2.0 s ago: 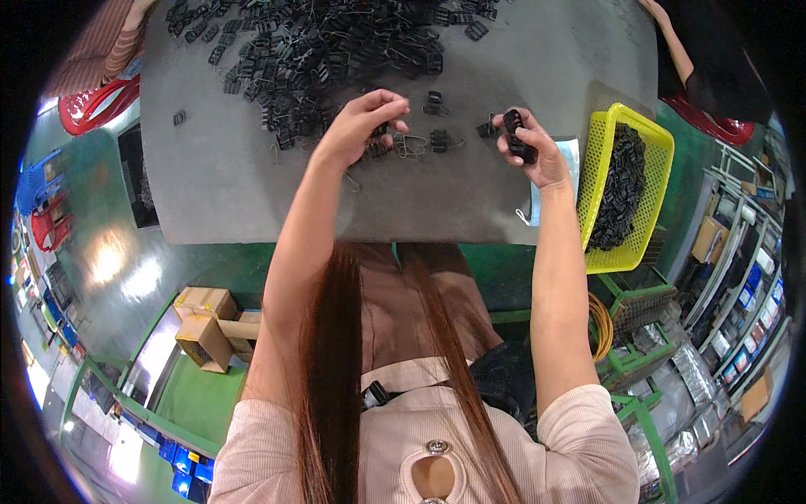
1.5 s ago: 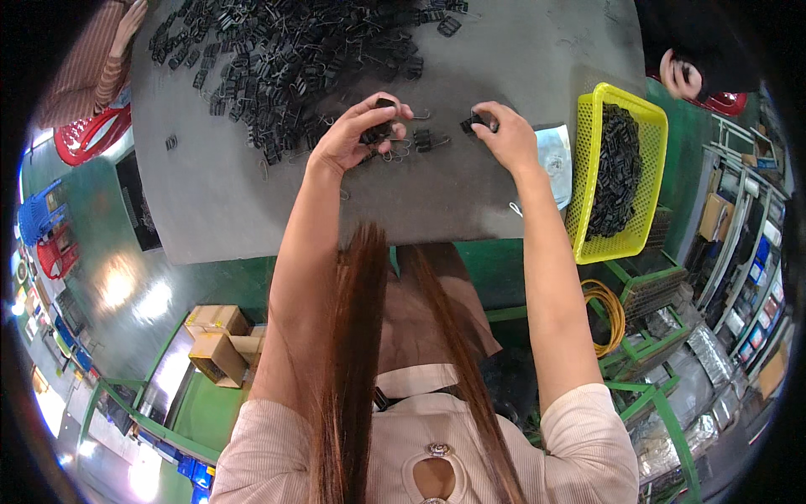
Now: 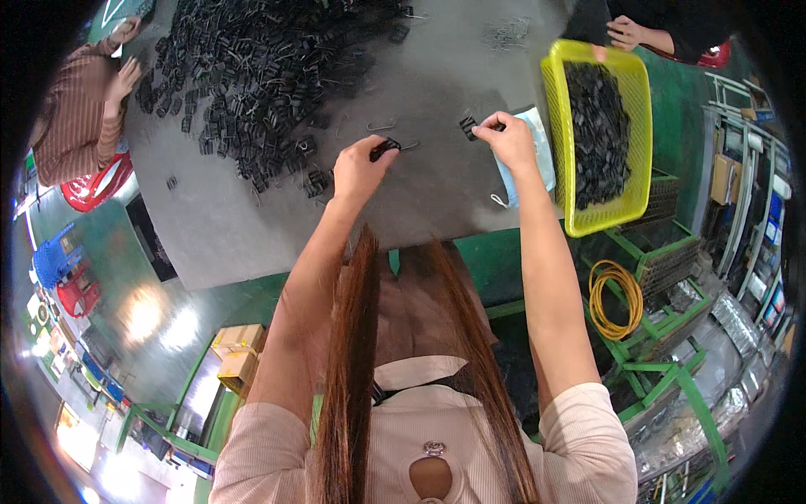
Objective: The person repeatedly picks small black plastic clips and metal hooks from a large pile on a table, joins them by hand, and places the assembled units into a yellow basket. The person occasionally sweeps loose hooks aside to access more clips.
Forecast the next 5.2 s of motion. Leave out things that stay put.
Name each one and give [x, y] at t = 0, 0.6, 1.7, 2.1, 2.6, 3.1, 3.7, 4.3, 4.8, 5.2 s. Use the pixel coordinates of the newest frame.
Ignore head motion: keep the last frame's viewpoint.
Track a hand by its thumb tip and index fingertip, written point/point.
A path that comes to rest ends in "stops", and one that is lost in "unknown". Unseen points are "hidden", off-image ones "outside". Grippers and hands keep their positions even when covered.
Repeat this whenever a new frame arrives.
handful of black plastic clips: [382, 149] [376, 163] [339, 172] [284, 211] [312, 187] [282, 225] [314, 201] [356, 177] [610, 135] hidden
handful of black plastic clips: [496, 129] hidden hidden [343, 117] [382, 134] [333, 173] [401, 187] [473, 199] [612, 167] hidden
left hand: [394, 149]/[384, 151] [381, 127]/[390, 140] [341, 174]/[325, 158] [289, 194]/[296, 178] [318, 184]/[307, 177] [281, 205]/[291, 208] [294, 185]/[305, 181] [347, 152]/[362, 153] [628, 141]/[604, 122] [455, 142]/[453, 130]
right hand: [470, 125]/[477, 130] [462, 146]/[467, 146] [381, 107]/[386, 103] [335, 129]/[339, 114] [367, 112]/[361, 121] [341, 179]/[331, 168] [384, 197]/[377, 168] [464, 200]/[477, 165] [634, 148]/[624, 148] [500, 70]/[515, 47]

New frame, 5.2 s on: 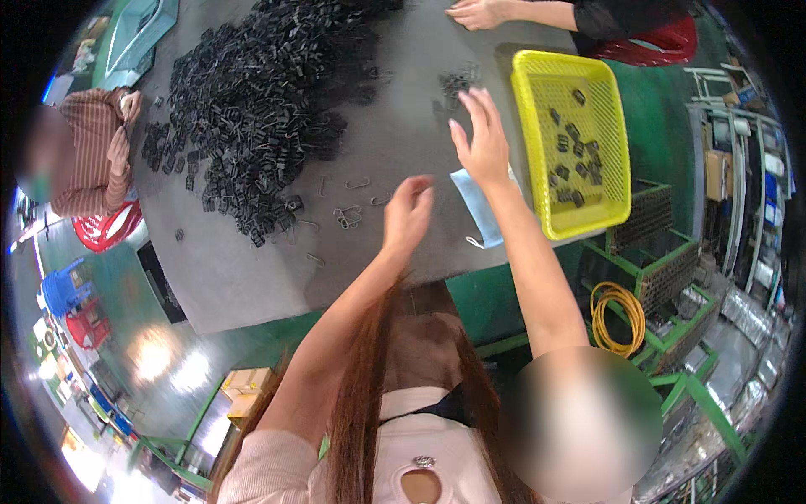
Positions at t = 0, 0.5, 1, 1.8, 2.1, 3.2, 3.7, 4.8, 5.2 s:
handful of black plastic clips: hidden hidden hidden [319, 201] [307, 196] [303, 225] [261, 249] [282, 230] [291, 223]
handful of black plastic clips: hidden hidden hidden hidden hidden [255, 252] [242, 269] [236, 220] [243, 253]
left hand: [427, 193]/[425, 181] [294, 252]/[289, 241] [287, 216]/[281, 202] [256, 231]/[262, 226] [256, 237]/[257, 234] [250, 254]/[252, 247] [235, 264]/[240, 257] [240, 215]/[243, 220] [235, 232]/[244, 242]
right hand: [461, 119]/[474, 94] [373, 165]/[371, 143] [308, 200]/[306, 188] [321, 200]/[320, 191] [295, 183]/[297, 187] [290, 220]/[295, 217] [249, 264]/[250, 258] [277, 214]/[273, 201] [283, 210]/[282, 214]

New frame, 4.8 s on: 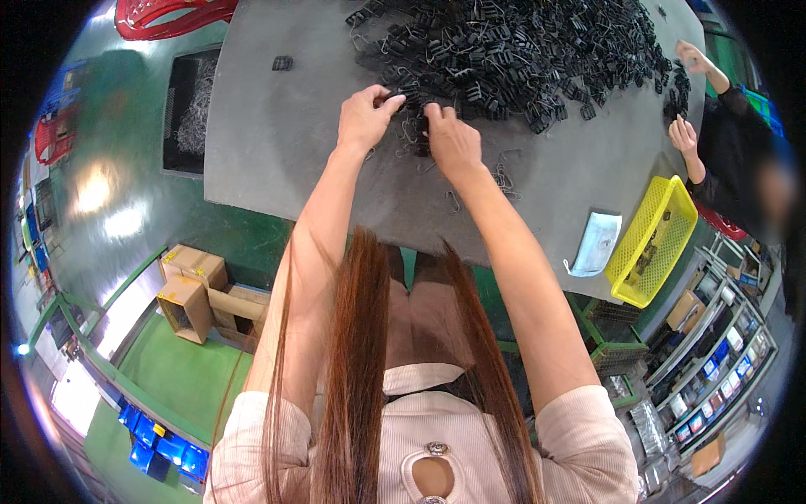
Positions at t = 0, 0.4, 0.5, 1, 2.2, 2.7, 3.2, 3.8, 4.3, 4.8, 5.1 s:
handful of black plastic clips: [479, 162] [499, 165] [494, 155] [465, 135] [525, 166] [559, 178] [587, 185] [581, 190] [581, 196] [565, 203] [560, 202]
handful of black plastic clips: [382, 100] [364, 140] [374, 129] [348, 142] [439, 138] [451, 152] [501, 183] [508, 196] [511, 198] [499, 180] [451, 164]
left hand: [398, 99]/[383, 105] [374, 112]/[372, 130] [373, 114]/[371, 131] [362, 113]/[365, 129] [436, 105]/[448, 116] [467, 136]/[470, 128] [520, 146]/[523, 157] [533, 169]/[536, 182] [535, 180]/[540, 178] [514, 179]/[513, 162] [442, 136]/[428, 127]
right hand: [428, 127]/[435, 113] [505, 149]/[489, 147] [495, 130]/[478, 132] [444, 121]/[450, 119] [511, 162]/[512, 156] [548, 174]/[546, 167] [570, 178]/[567, 167] [560, 190]/[557, 179] [563, 198]/[556, 186] [559, 185]/[550, 176] [566, 178]/[554, 180]

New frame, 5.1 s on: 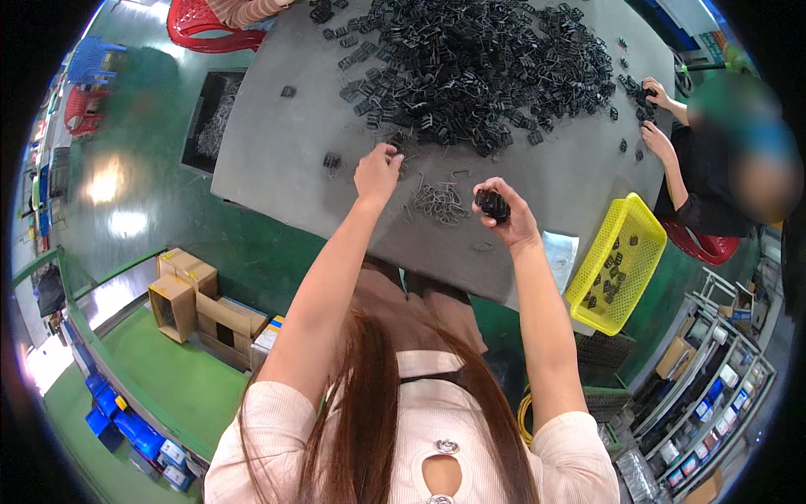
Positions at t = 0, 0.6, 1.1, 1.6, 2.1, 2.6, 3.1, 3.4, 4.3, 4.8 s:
handful of black plastic clips: [492, 205] [397, 165] [419, 173] [373, 171] [377, 174] [379, 178] [455, 204] [489, 227] [622, 286] hidden
handful of black plastic clips: [401, 176] [345, 162] [326, 163] [310, 166] [331, 166] [320, 183] [352, 189] [403, 196] [625, 274] hidden
small heap of metal hooks: [438, 202] [438, 202] [438, 202] [438, 202] [438, 202] [438, 202] [438, 202] [438, 202] [438, 202] [421, 196]
left hand: [402, 159]/[393, 151] [354, 153]/[356, 152] [330, 155]/[341, 148] [312, 148]/[320, 148] [334, 172]/[330, 162] [325, 166]/[334, 168] [351, 178]/[367, 173] [414, 181]/[419, 188] [624, 266]/[624, 244] [472, 197]/[478, 172]
right hand: [496, 184]/[487, 187] [394, 173]/[394, 161] [409, 158]/[405, 161] [378, 173]/[375, 159] [383, 179]/[382, 167] [380, 189]/[388, 172] [439, 201]/[448, 191] [477, 216]/[480, 210] [629, 282]/[632, 286] [573, 255]/[580, 248]

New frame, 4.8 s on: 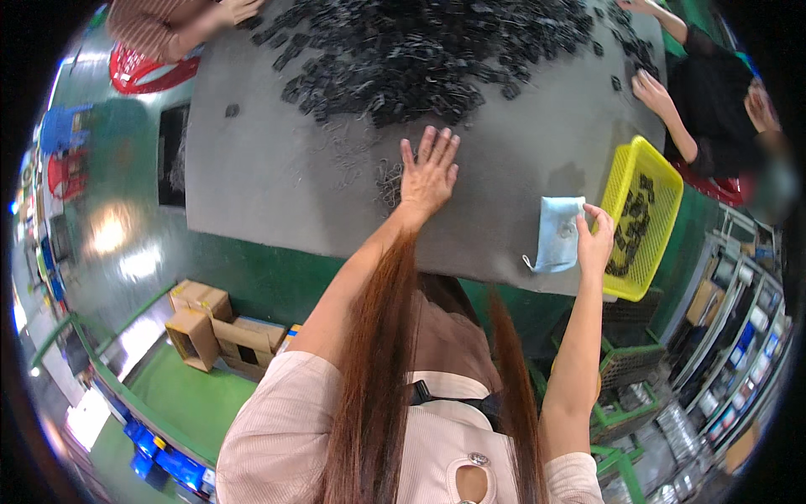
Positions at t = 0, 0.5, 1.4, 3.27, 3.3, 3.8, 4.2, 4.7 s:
small heap of metal hooks: [392, 184] [293, 195] [249, 145] hidden hidden hidden hidden hidden
black plastic clip: [232, 110] [232, 110] [232, 110] [355, 157] [351, 157] [554, 215] [648, 223] hidden
left hand: [453, 171]/[453, 142] [287, 158]/[276, 138] [287, 182]/[263, 160] [207, 147]/[203, 128] [201, 147]/[196, 130] [230, 141]/[224, 117] [371, 135]/[382, 110] [435, 107]/[441, 93]
right hand: [581, 218]/[588, 208] [521, 194]/[521, 180] [281, 147]/[292, 119] [374, 159]/[380, 155] [371, 158]/[377, 155] [561, 207]/[560, 206] [641, 220]/[652, 221] [455, 104]/[458, 97]

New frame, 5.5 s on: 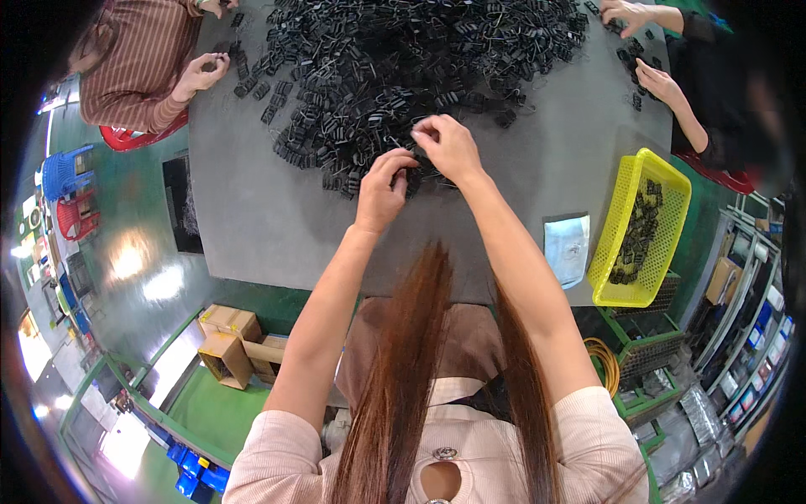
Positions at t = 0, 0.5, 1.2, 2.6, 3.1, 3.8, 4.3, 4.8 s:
metal wire hook: hidden hidden hidden [492, 200] [487, 214] [480, 233] stops
left hand: [403, 173]/[411, 163] [369, 191]/[374, 177] [374, 178]/[369, 168] [430, 179]/[429, 170] [407, 206]/[408, 193] [464, 165]/[462, 153] [459, 167]/[455, 164] [418, 165]/[415, 153]
right hand: [415, 137]/[420, 136] [422, 122]/[428, 119] [421, 107]/[430, 105] [488, 198]/[491, 203] [472, 158]/[469, 146] [504, 194]/[505, 186] [509, 159]/[515, 146] [484, 164]/[490, 159]

